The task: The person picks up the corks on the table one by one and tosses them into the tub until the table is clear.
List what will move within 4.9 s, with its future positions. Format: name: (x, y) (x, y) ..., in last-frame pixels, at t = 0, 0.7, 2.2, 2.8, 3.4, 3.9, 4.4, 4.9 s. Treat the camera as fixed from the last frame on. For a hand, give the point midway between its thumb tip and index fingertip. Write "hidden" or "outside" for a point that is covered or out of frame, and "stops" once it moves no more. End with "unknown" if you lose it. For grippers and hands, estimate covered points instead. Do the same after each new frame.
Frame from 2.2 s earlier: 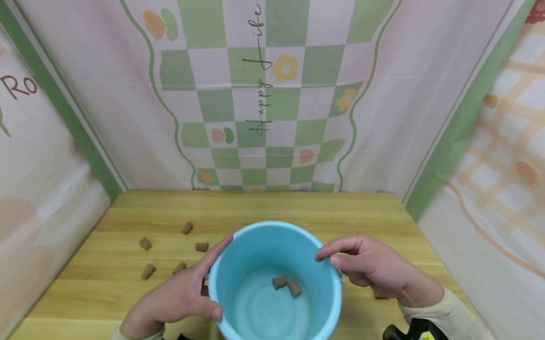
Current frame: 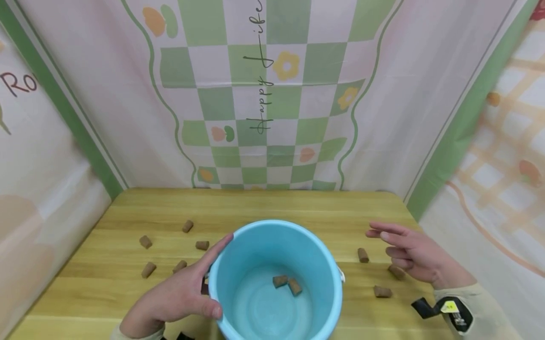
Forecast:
brown cork: (396, 272) (396, 272) (395, 270) (395, 267) (397, 264) (397, 262) stops
right hand: (387, 230) (406, 242) (409, 265) (404, 265) (410, 265) (411, 264) (411, 260) (411, 257)

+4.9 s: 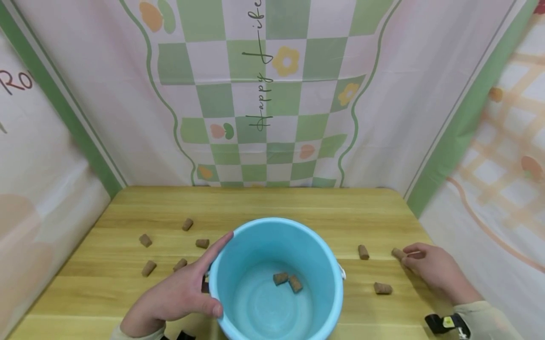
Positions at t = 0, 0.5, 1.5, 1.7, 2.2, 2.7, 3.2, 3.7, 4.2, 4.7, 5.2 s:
brown cork: (399, 255) (399, 255) (399, 254) (399, 253) (401, 244) (391, 234) (383, 232) (376, 232) (361, 234) (352, 239) (334, 247)

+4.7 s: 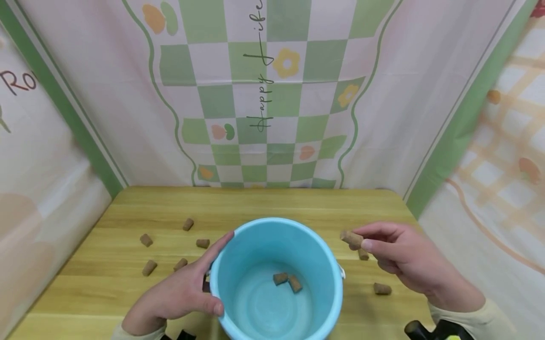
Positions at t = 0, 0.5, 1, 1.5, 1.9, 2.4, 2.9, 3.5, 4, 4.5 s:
brown cork: (352, 239) (333, 247) (325, 252) (321, 257) (322, 261) (299, 300) stops
right hand: (368, 240) (352, 247) (344, 251) (339, 255) (341, 259) (341, 260) (340, 259) (343, 258) (351, 250) (368, 235)

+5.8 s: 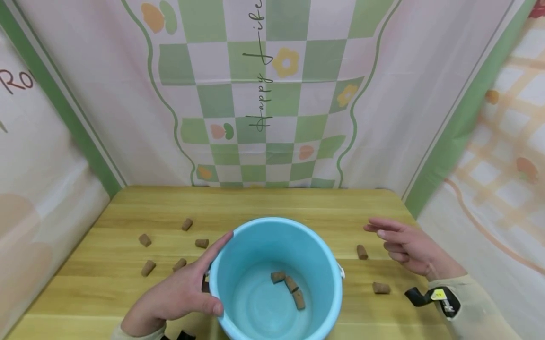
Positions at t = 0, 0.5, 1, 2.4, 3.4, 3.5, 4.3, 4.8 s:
right hand: (385, 227) (385, 233) (381, 239) (376, 245) (373, 249) (372, 251) stops

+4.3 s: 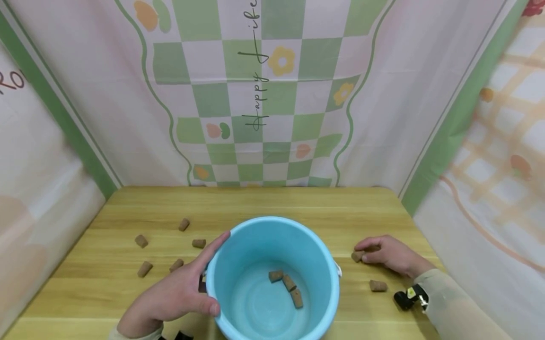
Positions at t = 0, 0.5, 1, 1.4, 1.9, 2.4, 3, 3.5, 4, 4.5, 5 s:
brown cork: (358, 256) (358, 256) (358, 252) (359, 251) (359, 250) (359, 250) (359, 249) (361, 245) (369, 230) (359, 225) (349, 223)
right hand: (369, 253) (370, 253) (372, 249) (373, 248) (373, 248) (374, 248) (373, 246) (375, 242) (380, 229) (370, 223) (363, 222)

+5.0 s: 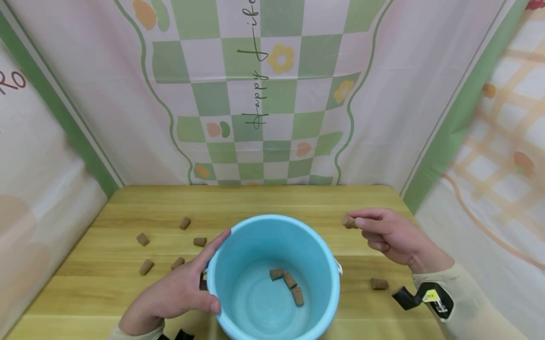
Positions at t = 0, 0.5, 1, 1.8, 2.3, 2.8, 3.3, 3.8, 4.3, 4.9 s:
brown cork: (349, 222) (337, 231) (322, 247) (306, 269) (289, 330) stops
right hand: (363, 220) (352, 227) (338, 242) (321, 266) (325, 276) (339, 259) (367, 235) (383, 231) (388, 247) (388, 256)

